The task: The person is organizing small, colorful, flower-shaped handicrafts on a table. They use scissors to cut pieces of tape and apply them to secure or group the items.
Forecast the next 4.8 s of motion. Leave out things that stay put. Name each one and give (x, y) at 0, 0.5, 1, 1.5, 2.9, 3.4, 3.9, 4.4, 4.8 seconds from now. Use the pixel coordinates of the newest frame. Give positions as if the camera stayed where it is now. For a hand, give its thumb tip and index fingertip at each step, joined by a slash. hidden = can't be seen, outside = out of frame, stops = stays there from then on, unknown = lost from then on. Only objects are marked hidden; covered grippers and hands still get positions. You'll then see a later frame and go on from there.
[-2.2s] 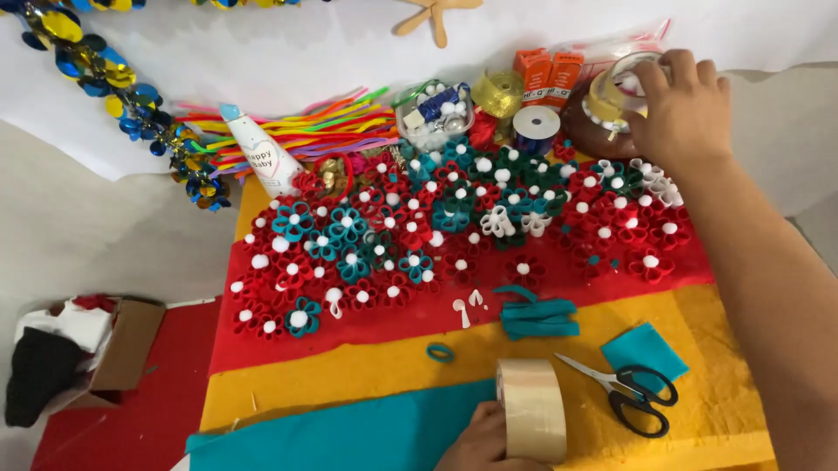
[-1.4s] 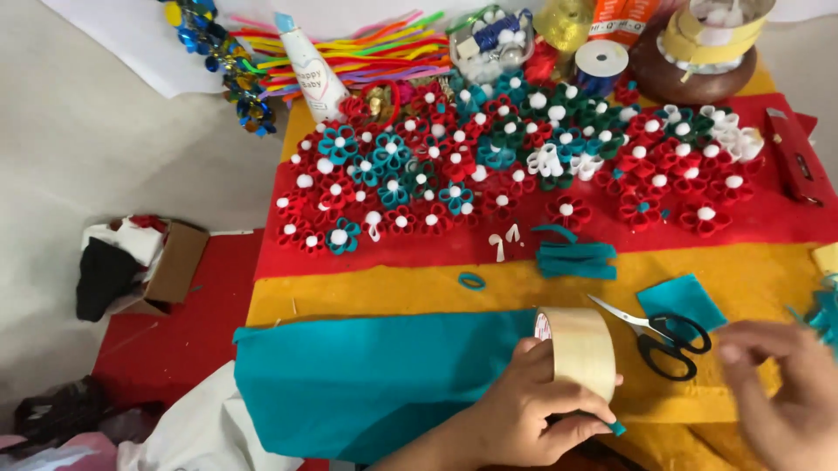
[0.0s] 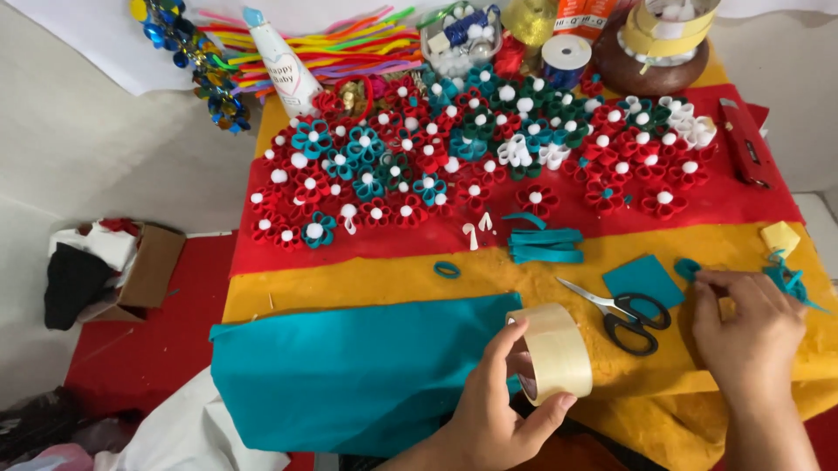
roll of clear packing tape: (551, 353) (549, 356) (553, 367) (555, 371) (547, 364) (544, 366) (546, 363) (554, 381) (543, 375)
black-handled scissors: (615, 307) (615, 307) (630, 320) (651, 303) (559, 262) (558, 272) (541, 266) (580, 283) (580, 289)
left hand: (567, 400)/(526, 324) (564, 399)/(525, 319) (562, 414)/(550, 345) (567, 415)/(556, 368) (540, 354)/(536, 374) (534, 375)/(540, 386) (544, 381)/(543, 384) (547, 351)/(548, 368) (526, 370)/(540, 378)
right hand: (707, 283)/(702, 281) (626, 342)/(637, 314) (642, 344)/(658, 325) (628, 312)/(672, 281) (550, 295)/(547, 281) (552, 302)/(545, 281) (537, 294)/(531, 287) (578, 327)/(556, 273) (566, 334)/(555, 281)

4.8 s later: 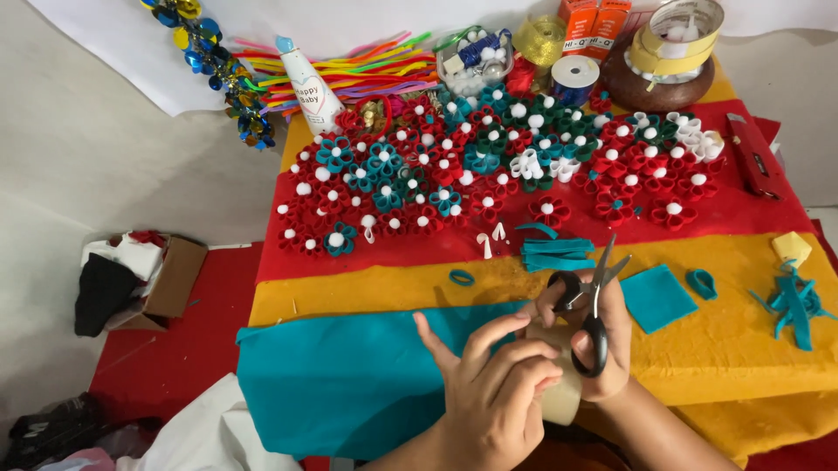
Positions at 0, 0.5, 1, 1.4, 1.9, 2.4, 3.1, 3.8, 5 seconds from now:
roll of clear packing tape: (558, 377) (529, 357) (520, 342) (528, 363) (520, 354) (519, 331) (481, 308) (494, 332) (480, 332)
black-handled scissors: (592, 294) (548, 281) (564, 247) (608, 306) (573, 331) stops
small silver ball ornament: (494, 73) (494, 73) (494, 73) (494, 73) (494, 73) (494, 73) (589, 183) (736, 354) (765, 340)
left hand: (540, 372)/(554, 381) (512, 381)/(529, 390) (513, 350)/(524, 366) (518, 340)/(523, 360) (513, 332)/(515, 351) (509, 325)/(505, 336) (494, 311)/(493, 301) (479, 334)/(485, 328) (467, 323)/(477, 321)
right hand: (579, 338)/(568, 287) (540, 316)/(530, 279) (552, 279)/(543, 251) (625, 333)/(628, 312) (586, 347)/(599, 318) (511, 177)/(526, 172) (484, 28)/(490, 35) (696, 349)/(710, 348) (740, 338)/(742, 320)

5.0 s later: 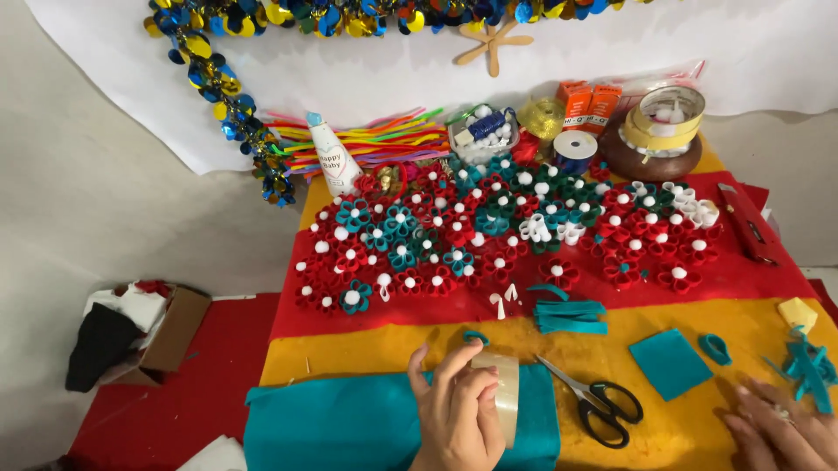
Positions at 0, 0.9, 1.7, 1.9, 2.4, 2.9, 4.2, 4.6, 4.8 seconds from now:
small silver ball ornament: (782, 413) (771, 423) (796, 439) (770, 427) (550, 103) (470, 144) stops
left hand: (487, 387)/(495, 385) (488, 398)/(496, 391) (486, 394)/(490, 383) (486, 396)/(489, 386) (487, 389)/(492, 387) (487, 372)/(496, 373) (503, 377)/(513, 378) (516, 389)/(522, 393) (522, 397)/(502, 376)
right hand: (756, 410)/(756, 391) (758, 445)/(775, 401) (757, 427)/(763, 412) (740, 427)/(745, 419) (546, 118)/(565, 94) (518, 143)/(517, 151) (513, 373)/(505, 361) (512, 371)/(503, 364) (522, 370)/(511, 373)

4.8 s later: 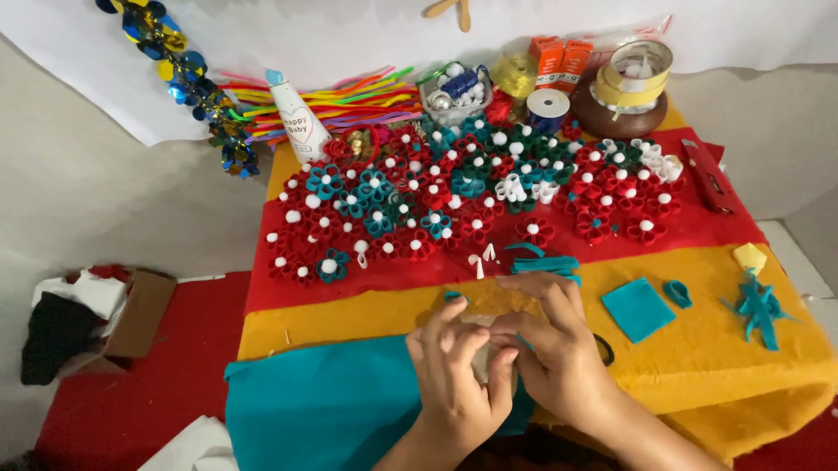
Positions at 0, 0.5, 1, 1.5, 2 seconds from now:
roll of clear packing tape: (487, 356) (505, 358) (508, 361) (519, 356) (524, 347)
left hand: (507, 351)/(487, 333) (516, 380)/(481, 334) (517, 383)/(509, 357) (527, 368)/(517, 342) (530, 356)/(527, 324)
right hand: (506, 325)/(495, 330) (520, 327)/(518, 322) (522, 317)/(520, 313) (524, 319)/(516, 313) (532, 295)/(528, 293)

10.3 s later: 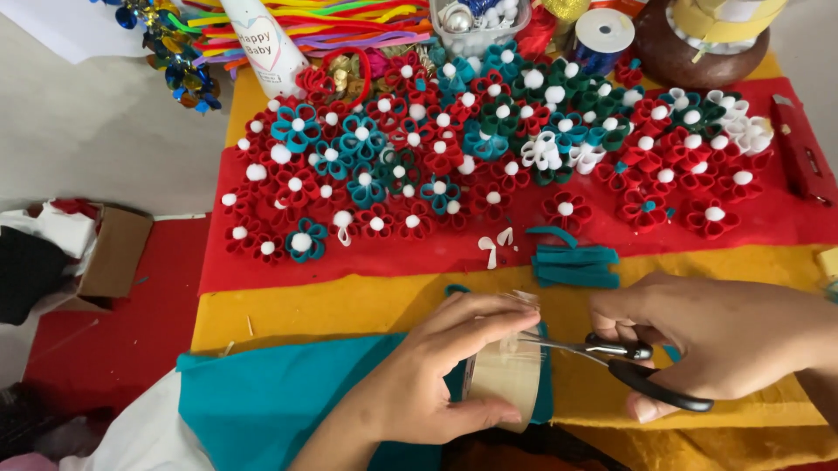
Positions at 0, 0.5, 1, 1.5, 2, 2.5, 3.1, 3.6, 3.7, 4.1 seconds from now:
roll of clear packing tape: (504, 379) (504, 382) (499, 383) (504, 388) (507, 391) (512, 396) (519, 402) (649, 460) (611, 394) outside
black-handled scissors: (600, 353) (602, 356) (595, 354) (628, 355) (618, 353) (610, 357) (615, 342) (667, 375) stops
left hand: (523, 416)/(535, 318) (519, 418)/(525, 307) (517, 418)/(523, 308) (521, 425)/(539, 344) (524, 416)/(538, 312) (528, 430)/(532, 302) (531, 438)/(541, 317) outside/(608, 470) (634, 469)/(595, 469) (464, 342)/(419, 283)
right hand: (620, 417)/(630, 357) (620, 416)/(633, 356) (618, 416)/(639, 357) (647, 411)/(673, 352) (638, 408)/(672, 349) (629, 409)/(666, 358) (633, 376)/(632, 297) (570, 470)/(550, 419) (579, 443)/(568, 417) outside

